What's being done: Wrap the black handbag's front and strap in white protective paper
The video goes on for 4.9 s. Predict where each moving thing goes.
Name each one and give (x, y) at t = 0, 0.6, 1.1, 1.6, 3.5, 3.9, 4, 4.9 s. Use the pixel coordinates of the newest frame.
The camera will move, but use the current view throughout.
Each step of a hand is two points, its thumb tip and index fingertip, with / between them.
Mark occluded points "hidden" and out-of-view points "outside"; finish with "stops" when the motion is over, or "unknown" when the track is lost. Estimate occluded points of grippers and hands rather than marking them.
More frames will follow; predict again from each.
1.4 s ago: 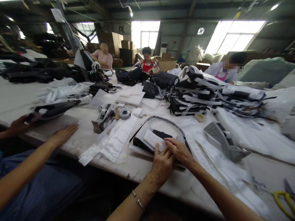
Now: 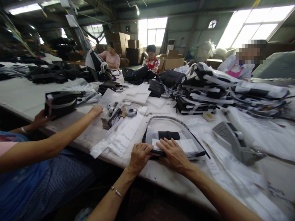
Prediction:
black handbag with white wrapping: (171, 143) (171, 143) (171, 143) (171, 140) hidden (167, 137) stops
left hand: (150, 152)/(153, 147) (150, 157)/(157, 148) (152, 151)/(158, 145) (155, 148)/(160, 142) unknown
right hand: (162, 156)/(157, 144) (165, 153)/(158, 145) (160, 156)/(158, 143) (163, 147)/(158, 143) (204, 116)/(204, 114) (205, 115)/(204, 115) (205, 120)/(205, 122) (188, 158)/(189, 148)

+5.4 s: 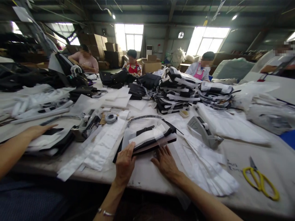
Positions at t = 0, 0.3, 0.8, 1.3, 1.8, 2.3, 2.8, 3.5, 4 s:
black handbag with white wrapping: (147, 136) (147, 135) (155, 143) (155, 143) (154, 143) (153, 144) (153, 144) (156, 145) (158, 142)
thin white paper strip: (171, 175) (162, 181) (146, 174) (146, 172) (148, 172) (149, 173) (155, 172) (141, 136) (145, 142)
left hand: (132, 153)/(134, 143) (132, 153)/(136, 142) (143, 158)/(147, 150) (145, 157)/(150, 150) (144, 157)/(149, 150) (145, 158)/(150, 151) (145, 157)/(150, 150) (143, 157)/(148, 150) (143, 156)/(145, 146)
right hand: (152, 158)/(154, 147) (150, 159)/(148, 152) (148, 164)/(145, 164) (143, 131)/(143, 134) (148, 124)/(149, 128) (142, 130)/(144, 130) (141, 126)/(142, 124) (137, 126)/(139, 128) (145, 158)/(142, 159)

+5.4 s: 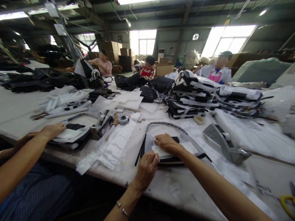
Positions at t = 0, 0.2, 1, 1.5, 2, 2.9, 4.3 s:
black handbag with white wrapping: (171, 152) (169, 152) (170, 147) (170, 145) (170, 144) (170, 149) (173, 149)
thin white paper strip: (156, 149) (154, 148) (156, 147) (167, 172) (168, 171) (155, 153) (155, 151)
left hand: (154, 161)/(159, 155) (154, 160)/(159, 155) (155, 160)/(159, 153) (154, 157)/(159, 149) (154, 157)/(159, 150) (154, 166)/(161, 157) (156, 159)/(153, 147)
right hand: (155, 140)/(154, 141) (154, 137)/(152, 137) (186, 198)/(177, 185) (171, 194)/(168, 200) (175, 191)/(168, 191) (156, 179)/(153, 182) (154, 146)/(154, 149)

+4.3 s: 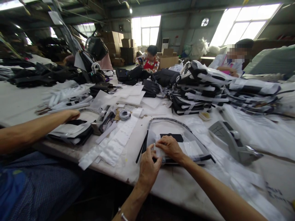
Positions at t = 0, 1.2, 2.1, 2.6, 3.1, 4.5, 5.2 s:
black handbag with white wrapping: (177, 147) (171, 146) (169, 142) (169, 144) (173, 145) stops
thin white paper strip: (157, 148) (158, 145) (161, 144) (160, 144) (158, 145) (157, 146) (162, 156)
left hand: (158, 157)/(154, 145) (162, 162)/(165, 153) (163, 159)/(166, 153) (163, 159)/(165, 153) (163, 161)/(164, 153) (162, 161)/(164, 153) (160, 157)/(159, 157)
right hand: (156, 143)/(156, 146) (171, 134)/(170, 129) (258, 143)/(258, 148) (258, 156)/(265, 163) unknown

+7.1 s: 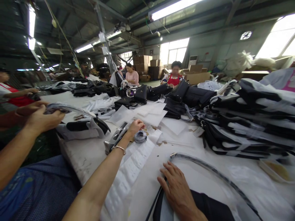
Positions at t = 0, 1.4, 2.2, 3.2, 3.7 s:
brown and white hang tag: hidden hidden (139, 133) (161, 168) (155, 172)
left hand: (142, 125)/(144, 126) (157, 128)/(154, 126) (143, 135)/(141, 135) (165, 157)/(165, 160) (158, 154)/(159, 151)
right hand: (160, 179)/(159, 171) (160, 178)/(159, 174) (166, 170)/(164, 164) (169, 167)/(167, 154) (170, 164)/(170, 171)

